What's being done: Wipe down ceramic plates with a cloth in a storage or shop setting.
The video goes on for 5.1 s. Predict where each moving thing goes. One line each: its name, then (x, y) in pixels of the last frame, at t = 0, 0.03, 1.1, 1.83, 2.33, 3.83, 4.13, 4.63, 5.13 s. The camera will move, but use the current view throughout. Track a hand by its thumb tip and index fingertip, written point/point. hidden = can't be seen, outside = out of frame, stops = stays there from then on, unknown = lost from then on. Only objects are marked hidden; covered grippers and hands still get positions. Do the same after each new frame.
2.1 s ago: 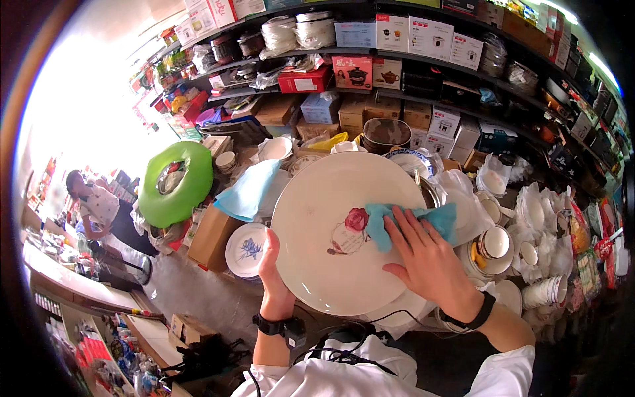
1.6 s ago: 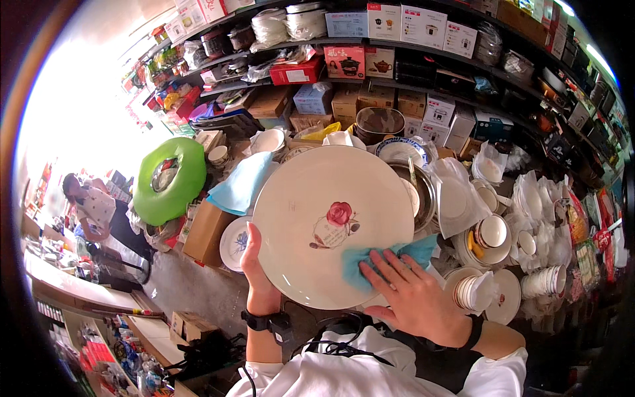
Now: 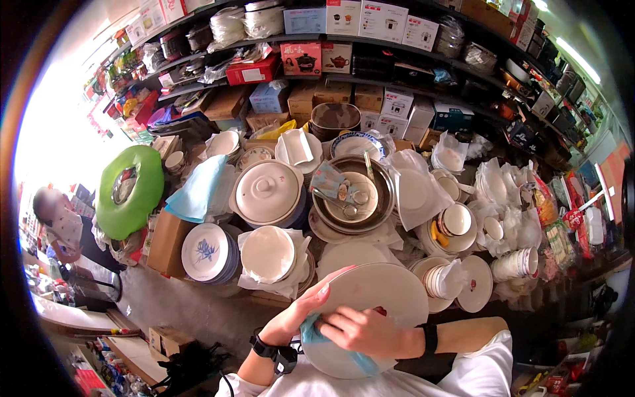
crumpled blue cleaning cloth: (329, 337) (331, 335) (391, 304) (319, 354) (393, 303) (351, 335) (387, 309) (347, 359) (361, 313)
left hand: (330, 288)/(352, 272) (332, 288)/(353, 272) (340, 288)/(355, 276) (334, 290)/(348, 277) (333, 290)/(346, 276) (338, 299)/(348, 285) (336, 296)/(346, 283) (329, 290)/(339, 278) (328, 292)/(340, 281)
right hand: (338, 334)/(330, 327) (339, 330)/(332, 323) (402, 300)/(399, 285) (338, 358)/(330, 346) (401, 300)/(398, 288) (364, 333)/(360, 324) (395, 311)/(392, 302) (362, 358)/(357, 351) (369, 315)/(368, 306)

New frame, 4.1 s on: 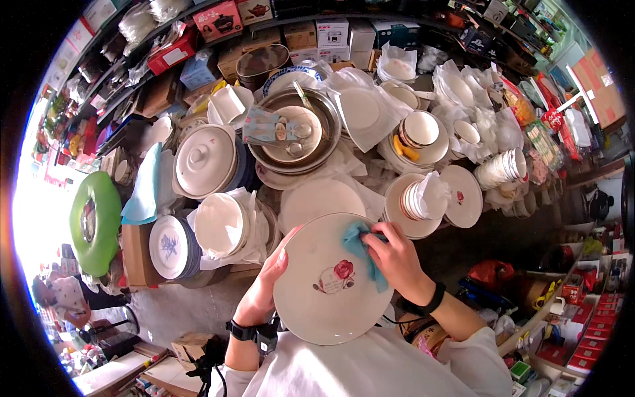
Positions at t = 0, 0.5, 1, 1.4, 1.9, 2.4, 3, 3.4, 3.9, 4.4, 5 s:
large white plate with red rose print: (333, 279) (326, 274) (328, 276) (320, 277) (323, 278) (329, 279) (320, 279) (320, 276) (319, 273) (316, 276) (322, 266)
crumpled blue cleaning cloth: (361, 248) (335, 316) (333, 260) (357, 250) (346, 313) (284, 300) (328, 232) (357, 275) (306, 308) (350, 272) (354, 246)
left hand: (285, 252)/(303, 231) (278, 246)/(295, 227) (280, 249)/(297, 230) (269, 258)/(284, 238) (273, 255)/(285, 239) (273, 255)/(290, 239) (263, 258)/(280, 242) unknown
right hand: (371, 248)/(365, 238) (352, 310)/(344, 304) (344, 260)/(338, 251) (370, 252)/(363, 245) (347, 322)/(341, 309) (297, 302)/(287, 292) (341, 233)/(335, 223) (364, 277)/(358, 268) (320, 309)/(309, 298) (356, 278)/(354, 268) (359, 257)/(359, 244)

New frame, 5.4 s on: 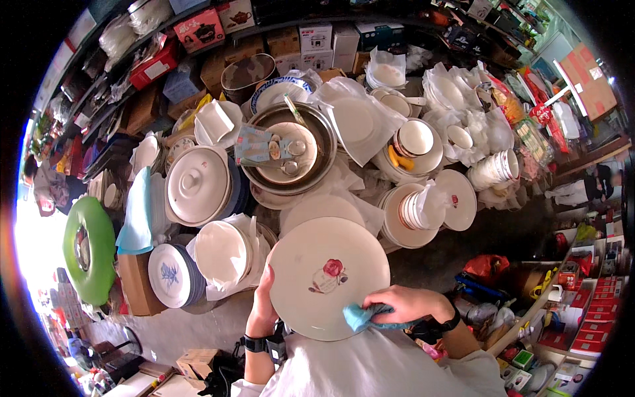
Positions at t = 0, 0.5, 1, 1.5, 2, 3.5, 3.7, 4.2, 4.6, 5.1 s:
large white plate with red rose print: (328, 279) (352, 279) (362, 275) (409, 242) (409, 222) (301, 252) (297, 253) (303, 255) (307, 254) (315, 249)
crumpled blue cleaning cloth: (365, 318) (421, 242) (417, 239) (478, 230) (456, 212) (383, 203) (359, 208) (338, 209) (401, 219) (375, 197)
left hand: (268, 265)/(284, 250) (282, 249)/(314, 250) (303, 237)/(328, 232) (369, 198)/(365, 184) (338, 282)/(325, 235) (246, 328)/(254, 270) (244, 326)/(253, 270) (244, 322)/(244, 271) (242, 319)/(246, 271) (255, 308)/(259, 264)
right hand: (377, 317)/(367, 305) (421, 251)/(415, 227) (440, 243)/(421, 243) (493, 214)/(472, 233) (457, 150)/(453, 171) (403, 262)/(383, 243) (387, 260)/(355, 248) (373, 251)/(341, 240) (405, 240)/(404, 228) (399, 224)/(382, 215)

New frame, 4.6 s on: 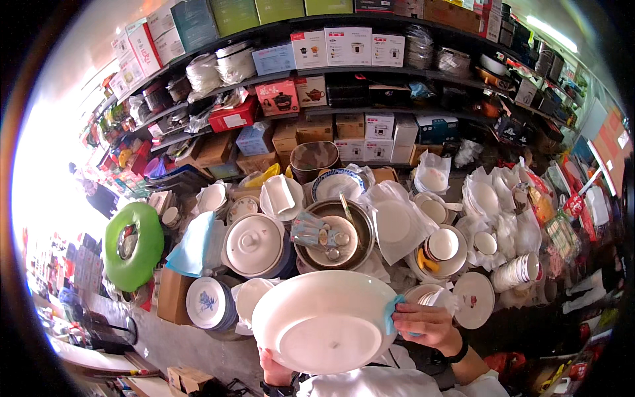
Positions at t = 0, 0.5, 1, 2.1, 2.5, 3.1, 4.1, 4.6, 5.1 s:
large white plate with red rose print: (326, 323) (334, 321) (360, 351) (362, 321) (352, 307) (389, 288) (399, 281) (405, 313) (388, 352)
crumpled blue cleaning cloth: (395, 314) (377, 297) (352, 321) (413, 299) (408, 280) (432, 258) (442, 253) (432, 268) (403, 306)
left hand: (263, 351)/(276, 321) (275, 347)/(288, 320) (316, 357)/(311, 349) (299, 338)/(312, 320) (290, 330)/(302, 310) (326, 312)/(336, 299) (340, 306)/(345, 293) (347, 330)/(346, 308) (333, 339)/(337, 332)
right hand: (396, 329)/(393, 321) (391, 317)/(377, 309) (361, 332)/(349, 324) (421, 296)/(410, 298) (413, 283)/(401, 274) (433, 261)/(428, 256) (440, 253)/(438, 249) (428, 267)/(419, 256) (391, 309)/(382, 309)

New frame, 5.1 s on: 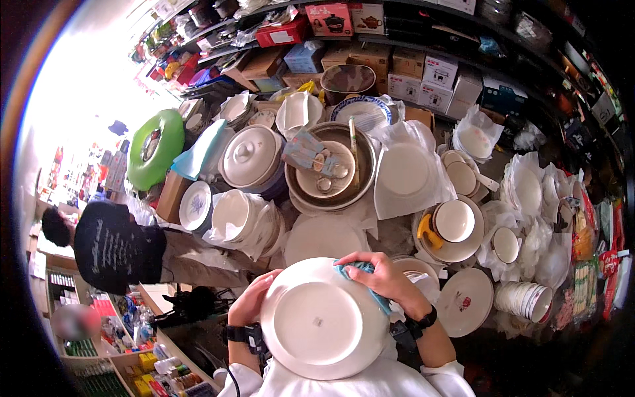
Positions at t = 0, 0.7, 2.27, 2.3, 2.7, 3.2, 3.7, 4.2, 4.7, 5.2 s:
large white plate with red rose print: (323, 319) (268, 319) (245, 328) (246, 327) (254, 323) (257, 322) (256, 323) (265, 316) (267, 325) (262, 323)
crumpled blue cleaning cloth: (363, 275) (293, 282) (284, 329) (284, 329) (284, 304) (268, 295) (280, 313) (294, 307) (283, 295) (275, 294)
left hand: (273, 277)/(290, 271) (257, 270)/(271, 262) (236, 293)/(252, 285) (236, 292)/(252, 285) (234, 291)/(249, 284) (234, 289)/(247, 284) (233, 295)/(247, 291) (235, 296)/(254, 296) (232, 297)/(252, 302) (239, 292)/(258, 284)
right hand: (345, 272)/(338, 267) (276, 276)/(274, 271) (278, 331)/(277, 325) (278, 331)/(277, 324) (276, 303)/(275, 296) (260, 294)/(259, 289) (275, 313)/(276, 307) (286, 301)/(288, 296) (272, 298)/(273, 293) (265, 296)/(267, 290)

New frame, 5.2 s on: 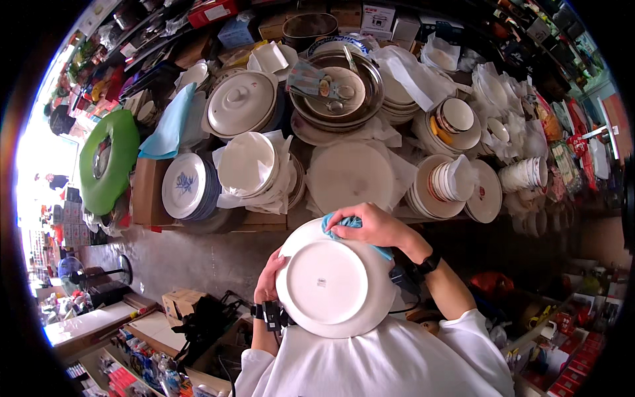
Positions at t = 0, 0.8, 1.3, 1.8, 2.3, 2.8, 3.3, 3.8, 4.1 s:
large white plate with red rose print: (332, 278) (328, 273) (324, 259) (315, 259) (305, 267) (317, 260) (313, 259) (322, 251) (320, 248)
crumpled blue cleaning cloth: (344, 225) (370, 249) (370, 235) (364, 247) (303, 318) (348, 299) (341, 312) (398, 224) (392, 224)
left hand: (283, 258)/(293, 244) (282, 255)/(292, 241) (272, 251)/(282, 236) (259, 248)/(275, 232) (267, 244)/(285, 226) (252, 252)/(284, 247) (255, 265)/(278, 254) (265, 262)/(284, 248) (264, 264)/(284, 252)
right hand: (336, 232)/(330, 228) (365, 259)/(366, 235) (357, 241)/(359, 219) (346, 263)/(343, 238) (314, 327)/(284, 329) (343, 312)/(330, 313) (358, 326)/(333, 334) (396, 219)/(389, 186) (387, 237)/(382, 197)

